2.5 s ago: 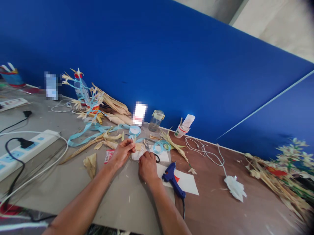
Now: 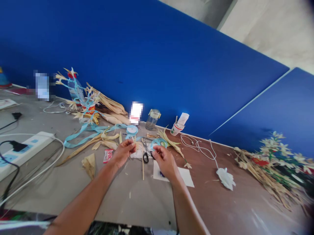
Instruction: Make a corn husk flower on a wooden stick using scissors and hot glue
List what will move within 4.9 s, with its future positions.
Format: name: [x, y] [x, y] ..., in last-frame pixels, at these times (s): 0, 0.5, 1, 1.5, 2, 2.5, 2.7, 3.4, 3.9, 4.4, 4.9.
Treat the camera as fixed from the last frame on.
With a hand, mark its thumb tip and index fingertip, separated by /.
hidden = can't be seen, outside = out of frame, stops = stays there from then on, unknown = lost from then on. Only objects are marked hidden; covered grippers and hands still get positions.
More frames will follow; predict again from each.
blue hot glue gun: [162, 174] [167, 170] [160, 163] [150, 154] stops
right hand: [154, 152]/[153, 148] [168, 179]/[171, 168] unknown

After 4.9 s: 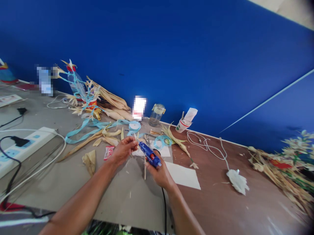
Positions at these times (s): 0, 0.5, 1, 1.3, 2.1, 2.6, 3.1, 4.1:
blue hot glue gun: [150, 155] [150, 155] [151, 154] [150, 154] [152, 154] [152, 154] [152, 154] [159, 156]
right hand: [146, 163]/[148, 158] [147, 163]/[148, 157] [147, 162]/[148, 156] [147, 163]/[147, 156] [147, 162]/[149, 156] [147, 162]/[148, 158] [147, 163]/[148, 158] [162, 166]/[161, 154]

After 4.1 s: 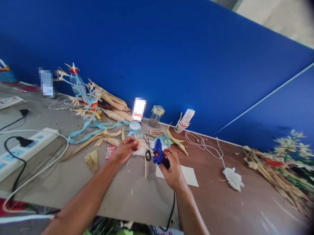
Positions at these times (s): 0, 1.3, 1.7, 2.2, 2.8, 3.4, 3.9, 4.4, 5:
blue hot glue gun: [159, 154] [174, 169] stops
small corn husk flower: [137, 139] [143, 143] [145, 144] [143, 143] [142, 145] [140, 142] [145, 143] [147, 146] [146, 146]
left hand: [138, 142]/[135, 142] [144, 149]/[141, 148] [145, 149]/[142, 149] [144, 146]/[141, 147] [141, 145]/[140, 147] [139, 143]/[140, 144] [143, 147]/[143, 148] [147, 150]/[147, 147] [146, 149]/[144, 151]
right hand: [162, 164]/[161, 153] [146, 141]/[146, 142] [148, 143]/[149, 147] [145, 147]/[144, 146] [142, 149]/[141, 145] [145, 147]/[144, 143] [148, 141]/[148, 146] [151, 142]/[151, 146] [148, 144]/[150, 147]

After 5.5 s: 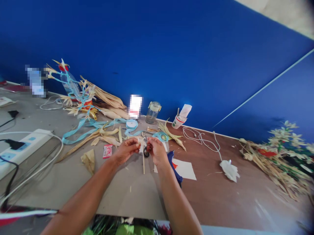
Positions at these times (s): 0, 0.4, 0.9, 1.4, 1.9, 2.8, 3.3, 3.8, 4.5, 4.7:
small corn husk flower: [141, 142] [137, 138] [134, 136] [134, 136] [137, 140] [141, 142] [140, 148] [141, 150] [139, 151] [139, 152]
thin wooden stick: [144, 163] [144, 163] [144, 163] [155, 160] [144, 154] [151, 156] [151, 159] [152, 162] [156, 158] [155, 157]
left hand: [140, 145]/[138, 145] [137, 143]/[134, 141] [132, 140]/[130, 140] [133, 141]/[131, 141] [136, 143]/[134, 142] [139, 145]/[138, 146] [141, 147]/[140, 149] [141, 150]/[139, 152] [138, 153]/[137, 154] [138, 154]/[137, 155]
right hand: [148, 138]/[149, 139] [152, 143]/[151, 145] [143, 145]/[144, 146] [148, 145]/[147, 148] [141, 145]/[140, 140] [143, 142]/[143, 153] [142, 142]/[139, 154] [142, 144]/[143, 159] [149, 140]/[149, 155] [150, 138]/[146, 149]

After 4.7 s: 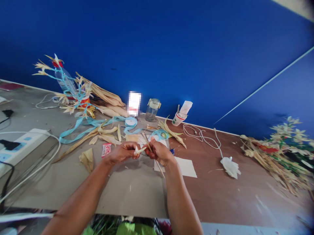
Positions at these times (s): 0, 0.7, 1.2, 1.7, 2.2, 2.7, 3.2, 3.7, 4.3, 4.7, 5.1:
small corn husk flower: [139, 151] [139, 143] [141, 142] [141, 141] [143, 139] [142, 139] [141, 140] [139, 138] [140, 140] [140, 143] [140, 145]
thin wooden stick: [155, 156] [146, 154] [146, 155] [145, 156] [146, 156] [145, 156] [146, 157] [150, 158] [151, 160] [151, 161] [152, 163]
left hand: [138, 153]/[137, 154] [139, 143]/[136, 143] [141, 145]/[138, 145] [142, 146]/[137, 144] [142, 145]/[139, 142] [141, 142]/[143, 139] [140, 142]/[140, 142] [137, 140]/[137, 142] [137, 140]/[137, 143] [139, 142]/[139, 144] [141, 143]/[139, 145]
right hand: [150, 137]/[146, 148] [142, 144]/[143, 142] [140, 145]/[144, 144] [139, 146]/[143, 144] [140, 144]/[143, 144] [139, 144]/[142, 144] [143, 143]/[145, 141] [144, 144]/[144, 142] [145, 138]/[140, 145] [143, 138]/[140, 148] [141, 138]/[140, 152]

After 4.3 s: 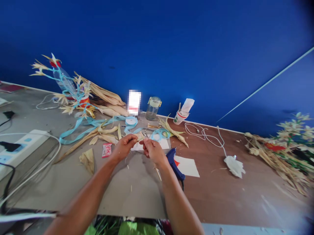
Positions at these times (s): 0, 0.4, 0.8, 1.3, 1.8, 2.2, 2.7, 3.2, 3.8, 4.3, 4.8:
small corn husk flower: [140, 140] [140, 143] [140, 144] [140, 145] [142, 147] [140, 149] [139, 152] [139, 154] [140, 155] [139, 156] [140, 159]
thin wooden stick: [152, 160] [151, 161] [152, 164] [150, 167] [157, 151] [148, 150] hidden hidden hidden hidden [149, 163]
left hand: [137, 140]/[137, 142] [139, 141]/[138, 144] [140, 143]/[139, 145] [138, 146]/[138, 149] [136, 149]/[135, 151] [137, 150]/[138, 151] [139, 153]/[139, 154] [138, 156]/[141, 160] [138, 155]/[137, 158] [138, 156]/[137, 159] [137, 159]/[135, 162]
right hand: [145, 138]/[140, 145] [143, 137]/[139, 148] [141, 138]/[140, 152] [142, 140]/[145, 156] [154, 134]/[150, 145] [144, 144]/[149, 155] [140, 146]/[141, 160] [139, 148]/[140, 164] [140, 150]/[144, 161] [138, 152]/[145, 165] [140, 153]/[148, 170]

